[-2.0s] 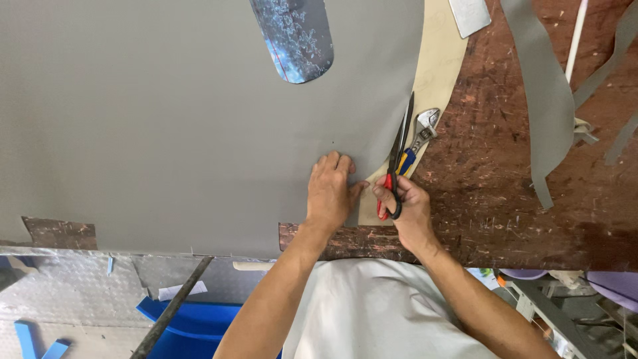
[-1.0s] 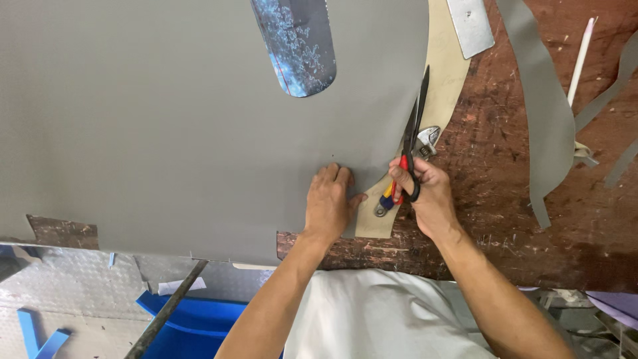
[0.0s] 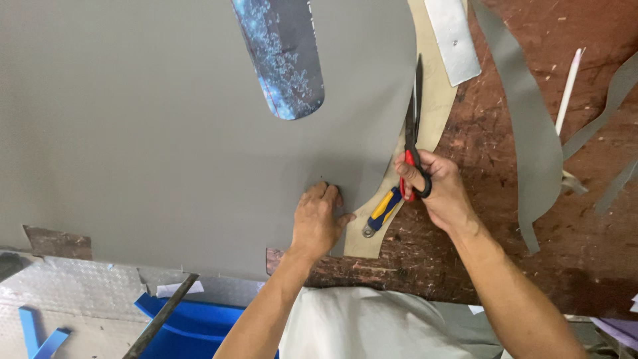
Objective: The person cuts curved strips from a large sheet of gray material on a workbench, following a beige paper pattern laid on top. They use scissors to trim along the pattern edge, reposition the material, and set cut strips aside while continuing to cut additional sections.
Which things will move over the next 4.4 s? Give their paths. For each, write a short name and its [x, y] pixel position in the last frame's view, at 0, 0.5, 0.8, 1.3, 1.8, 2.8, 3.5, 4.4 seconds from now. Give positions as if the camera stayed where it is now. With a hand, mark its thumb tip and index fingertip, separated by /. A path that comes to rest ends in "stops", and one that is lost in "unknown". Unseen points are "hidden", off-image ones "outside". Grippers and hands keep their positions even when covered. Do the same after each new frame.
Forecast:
scissors with red and black handles: [412, 140] [422, 126] [425, 114] [435, 106] [444, 93] [450, 46] [455, 26] [386, 52]
left hand: [352, 220]/[337, 204] [352, 222]/[338, 206] [351, 223]/[338, 208] [350, 225]/[339, 211] [351, 227]/[339, 212] [351, 226]/[339, 212] [352, 225]/[341, 211] [280, 191]/[272, 192]
right hand: [399, 167]/[397, 165] [409, 158]/[408, 156] [417, 150]/[414, 146] [429, 143]/[427, 136] [441, 132]/[437, 125] [457, 94]/[452, 85] [469, 72]/[467, 63] [363, 84]/[371, 90]

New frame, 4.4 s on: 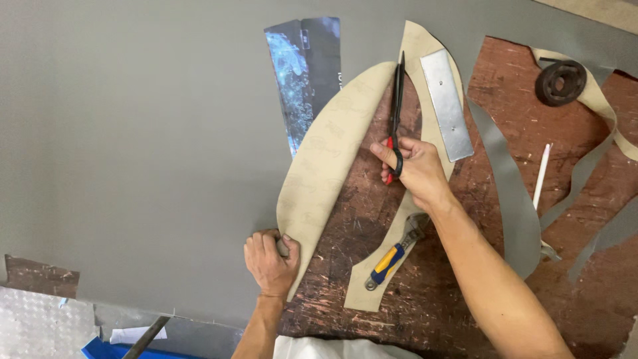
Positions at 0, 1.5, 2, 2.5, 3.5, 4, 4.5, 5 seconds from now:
scissors with red and black handles: [395, 125] [395, 104] [404, 87] [522, 150] [591, 275] outside outside outside
adjustable wrench with blue and yellow handle: [397, 252] [397, 252] [397, 252] [397, 252] [451, 287] [430, 297] stops
large gray sheet: [184, 160] [189, 163] [185, 162] [180, 146] [196, 146] stops
long twisted gray and beige scrap strip: [608, 122] [608, 122] [608, 122] [608, 122] [608, 122] [580, 144] [562, 175] [575, 166]
left hand: [285, 236]/[278, 237] [288, 236]/[281, 235] [288, 233]/[282, 233] [356, 271]/[351, 262] [426, 280]/[437, 255] [597, 118]/[547, 111] [587, 146]/[576, 145] [623, 150]/[618, 150]
right hand: [374, 149]/[379, 153] [373, 125]/[380, 133] [380, 117]/[388, 121] [479, 175]/[515, 163] [565, 303]/[578, 285] outside outside/[636, 129] outside/[625, 111]

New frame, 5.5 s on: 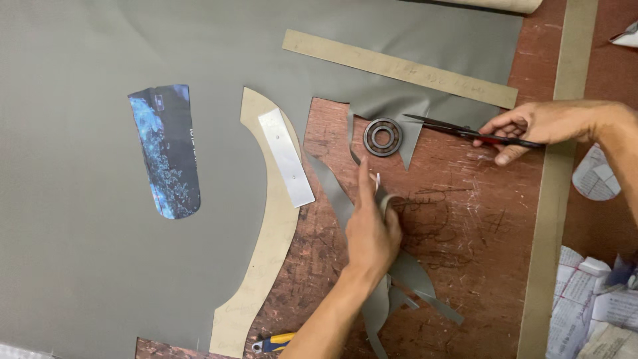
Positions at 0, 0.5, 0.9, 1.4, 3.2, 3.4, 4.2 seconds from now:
scissors with red and black handles: [469, 133] [484, 127] [485, 126] [448, 128] hidden hidden [456, 299]
wide curved gray scrap strip: [339, 202] [339, 202] [339, 202] [339, 202] [330, 214] [293, 339] [351, 237]
long twisted gray and beige scrap strip: [395, 234] [413, 221] [431, 206] [425, 230] [240, 260] outside hidden
left hand: [387, 204]/[365, 165] [434, 146]/[408, 148] [419, 136]/[434, 142] [416, 160]/[428, 166] [248, 279]/[271, 285] outside [162, 318]/[147, 304]
right hand: [481, 172]/[472, 147] [501, 168]/[492, 141] [501, 169]/[491, 142] [469, 164]/[459, 144] unknown

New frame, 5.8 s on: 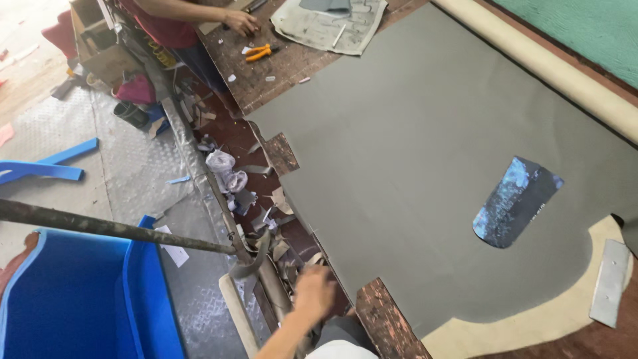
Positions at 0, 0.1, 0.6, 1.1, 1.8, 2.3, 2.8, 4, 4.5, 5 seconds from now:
rectangular metal plate: [609, 282] [609, 282] [612, 280] outside outside stops
curved beige and gray pattern piece: [563, 312] [563, 312] [571, 312] [573, 312] [557, 323] [558, 319] [551, 320] [551, 320] [562, 320] [570, 304]
left hand: [333, 286]/[330, 270] [388, 303]/[389, 289] [472, 357]/[470, 327] [460, 335]/[459, 328] [421, 291]/[417, 289] [414, 325]/[419, 313] [423, 351]/[450, 325] outside/[455, 332] [482, 307]/[483, 277] [524, 352]/[535, 339]

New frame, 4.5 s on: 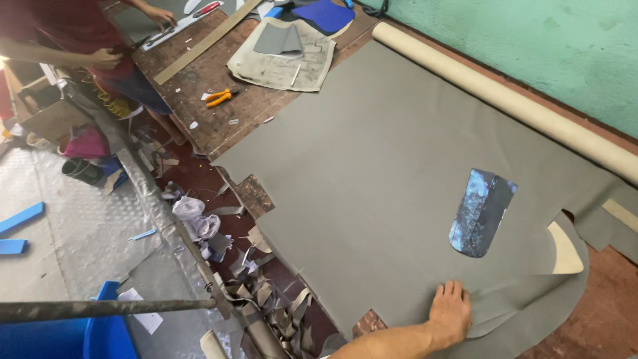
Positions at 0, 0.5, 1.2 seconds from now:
curved beige and gray pattern piece: [546, 319] [552, 308] outside
left hand: [472, 318]/[468, 288] [520, 356]/[526, 341] outside

